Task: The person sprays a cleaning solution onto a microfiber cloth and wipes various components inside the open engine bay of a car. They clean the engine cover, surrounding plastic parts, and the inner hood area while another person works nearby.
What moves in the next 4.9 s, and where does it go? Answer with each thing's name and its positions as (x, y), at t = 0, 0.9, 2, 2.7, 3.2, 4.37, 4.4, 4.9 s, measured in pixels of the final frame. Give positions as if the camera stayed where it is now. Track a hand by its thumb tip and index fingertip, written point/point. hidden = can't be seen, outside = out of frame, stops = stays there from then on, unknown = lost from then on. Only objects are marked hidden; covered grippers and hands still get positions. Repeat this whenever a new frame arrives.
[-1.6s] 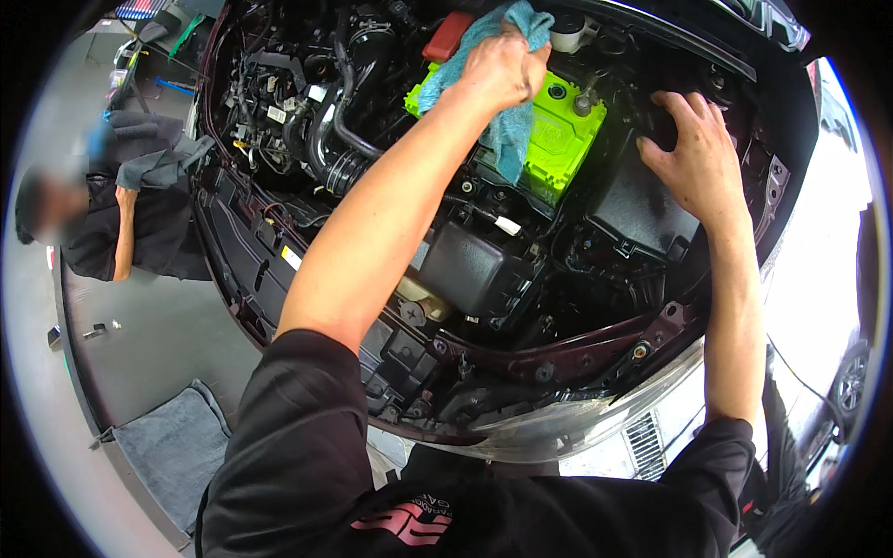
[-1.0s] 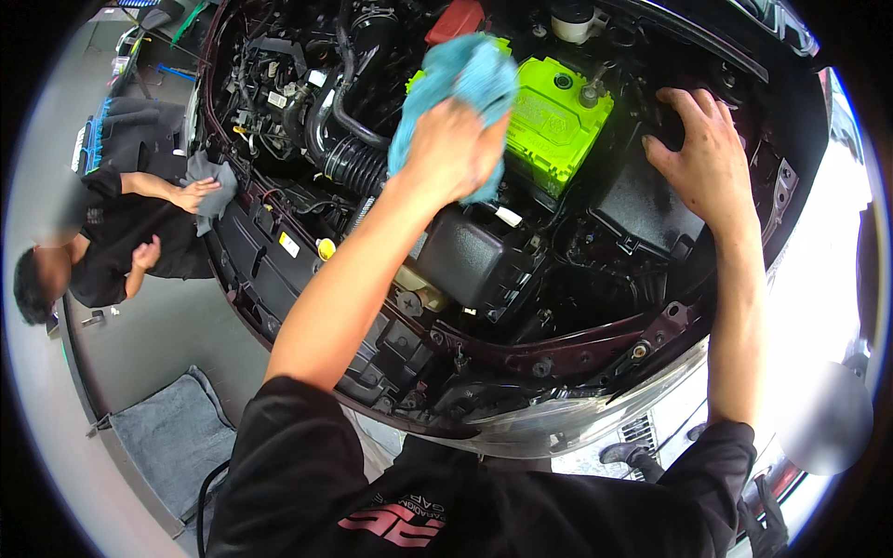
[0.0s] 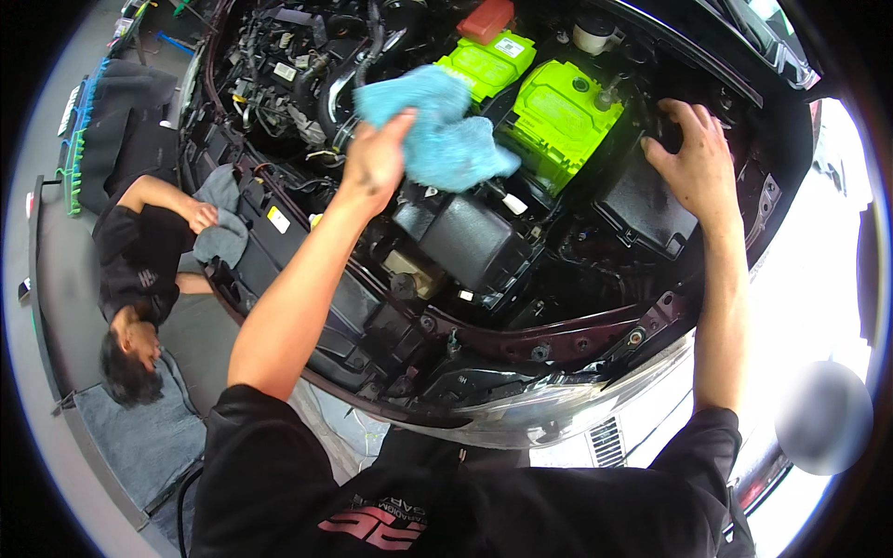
turquoise microfiber cloth: (437, 126) (467, 108) (512, 100) (393, 162) (542, 142) (571, 150) (574, 149) (544, 231)
left hand: (413, 107)/(427, 104) (507, 134)/(501, 116) (545, 158)/(558, 135) (316, 164)/(381, 126) (555, 178)/(541, 161) (606, 194)/(562, 162) (608, 198)/(558, 171) (424, 131)/(527, 134)
right hand: (657, 142)/(669, 104) (658, 125)/(683, 92) (658, 138)/(680, 96) (663, 134)/(686, 93) (662, 132)/(686, 91) (665, 137)/(694, 100) (668, 136)/(698, 99) (726, 224)/(700, 124)

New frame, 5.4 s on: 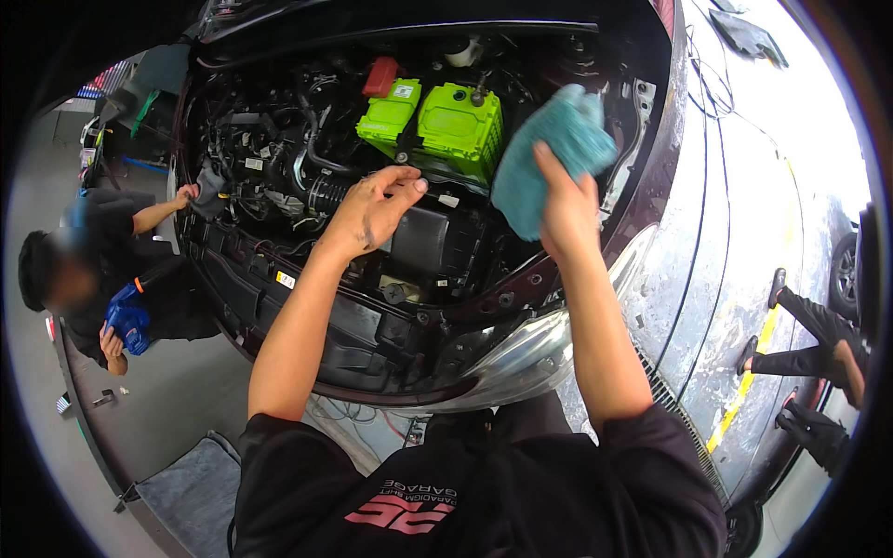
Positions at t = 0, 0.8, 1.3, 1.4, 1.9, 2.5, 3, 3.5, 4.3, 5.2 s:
turquoise microfiber cloth: (551, 156) (496, 143) (482, 174) (458, 190) (505, 136) (482, 132) (456, 116) (504, 140) (458, 143) (526, 108)
left hand: (419, 186)/(412, 177) (388, 291)/(384, 265) (392, 300)/(391, 268) (385, 312)/(388, 277) (394, 462)/(401, 465) (338, 258)/(350, 231) (406, 170)/(399, 154) (407, 154)/(402, 144) (402, 152)/(402, 141) (415, 151)/(413, 148)
right hand: (539, 140)/(529, 138) (485, 114)/(497, 115) (537, 139)/(492, 128) (551, 152)/(502, 142) (471, 159)/(476, 139) (493, 152)/(483, 135) (464, 134)/(454, 115) (491, 137)/(497, 124) (432, 163)/(437, 156) (510, 87)/(521, 96)

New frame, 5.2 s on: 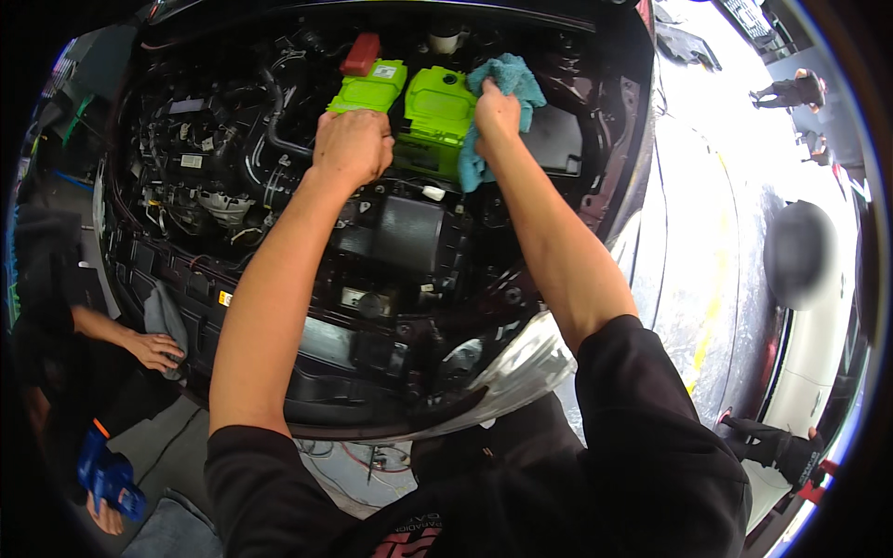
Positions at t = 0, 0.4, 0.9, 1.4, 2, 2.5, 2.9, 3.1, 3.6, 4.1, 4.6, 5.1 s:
turquoise microfiber cloth: (500, 100) (628, 118) (527, 92) (523, 138) (452, 199) (429, 235) (596, 166) (634, 33) (545, 193) (560, 163) (604, 87) (613, 45)
left hand: (386, 142)/(382, 140) (366, 144)/(363, 143) (369, 141)/(364, 139) (345, 209)/(316, 172) (540, 485)/(530, 477) (483, 476)/(468, 462) (487, 473)/(474, 456) (505, 473)/(484, 457) (569, 428)/(543, 422) (485, 397)/(441, 391) (501, 366)/(466, 358) (500, 347)/(459, 363)
right hand: (487, 78)/(491, 89) (697, 80)/(664, 64) (500, 131)/(484, 102) (547, 178)/(522, 150) (447, 187)/(442, 190) (444, 262)/(439, 255) (658, 82)/(620, 69) (654, 91)/(628, 58) (579, 215)/(548, 198) (596, 155)/(574, 145) (631, 116)/(614, 93) (618, 88)/(606, 67)

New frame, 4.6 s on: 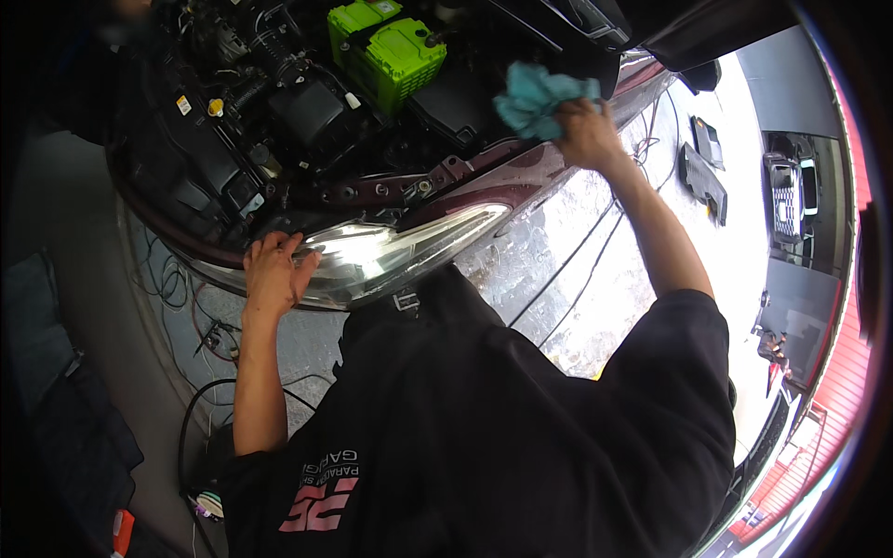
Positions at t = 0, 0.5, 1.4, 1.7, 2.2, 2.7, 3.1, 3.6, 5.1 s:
turquoise microfiber cloth: (544, 102) (583, 82) (501, 55) (560, 61) (490, 20) outside (551, 62) (555, 77) (463, 57)
left hand: (315, 256)/(297, 236) (324, 240)/(292, 240) (324, 240)/(295, 243) (330, 242)/(293, 236) (343, 259)/(298, 248) (343, 263)/(294, 251) (344, 261)/(296, 246) (355, 162)/(310, 144) (415, 8)/(396, 6)
right hand: (552, 136)/(552, 113) (563, 116)/(566, 97) (456, 75)/(473, 68) (584, 37)/(566, 47) outside outside (553, 52)/(555, 40) (577, 70)/(576, 62) (544, 14)/(542, 20)

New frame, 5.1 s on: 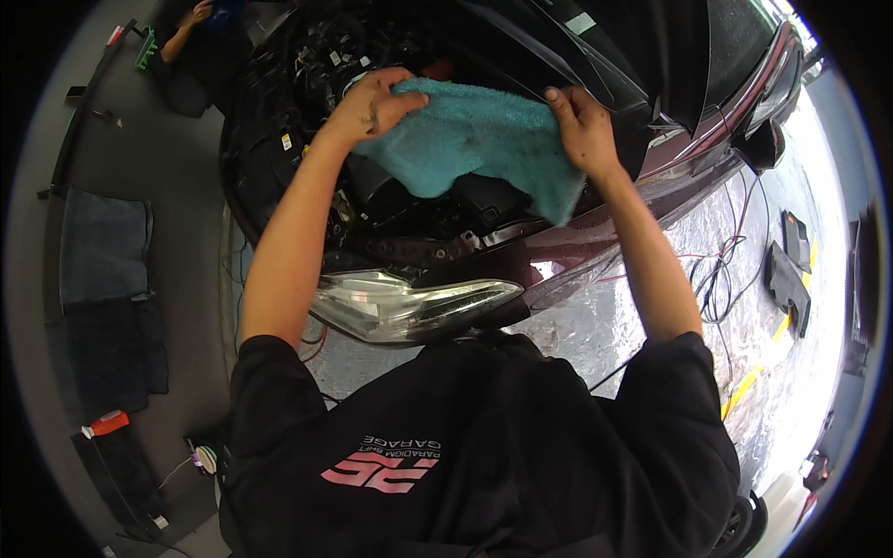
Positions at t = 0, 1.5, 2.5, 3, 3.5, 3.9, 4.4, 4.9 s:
turquoise microfiber cloth: (472, 142) (465, 135) (396, 191) (436, 172) (578, 161) (585, 167) (523, 157) (578, 179)
left hand: (425, 100)/(418, 96) (351, 118)/(340, 122) (349, 171)/(372, 147) (409, 148)/(415, 145) (602, 176)/(591, 175) (622, 208)/(596, 190) (531, 120)/(521, 156) (594, 184)/(577, 175)
right hand: (545, 96)/(556, 101) (567, 86)/(561, 82) (444, 196)/(431, 159) (450, 100)/(461, 83) (541, 333)/(540, 332) (548, 353)/(547, 353) (556, 377)/(554, 379) (562, 369)/(558, 370)

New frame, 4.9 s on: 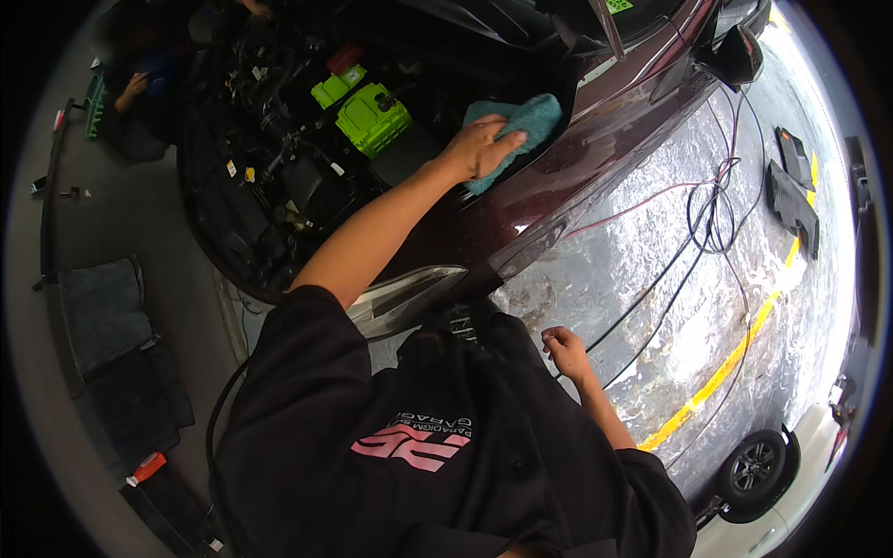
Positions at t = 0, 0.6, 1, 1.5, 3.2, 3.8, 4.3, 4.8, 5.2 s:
turquoise microfiber cloth: (511, 134) (508, 135) (510, 136) (461, 122) (400, 227) (344, 134) (295, 190) (289, 233) (294, 234)
left hand: (526, 136)/(513, 129) (537, 132)/(512, 130) (546, 122)/(527, 124) (477, 105)/(474, 121) (318, 213)/(323, 206) (230, 252)/(229, 247) (234, 243)/(235, 240) stops
right hand: (545, 337)/(542, 337) (549, 336)/(543, 337) (531, 323)/(526, 324) (538, 322)/(534, 322) (396, 175)/(398, 169) (350, 157)/(348, 134) (290, 223)/(300, 209) (293, 247)/(287, 232) (289, 235)/(288, 227)

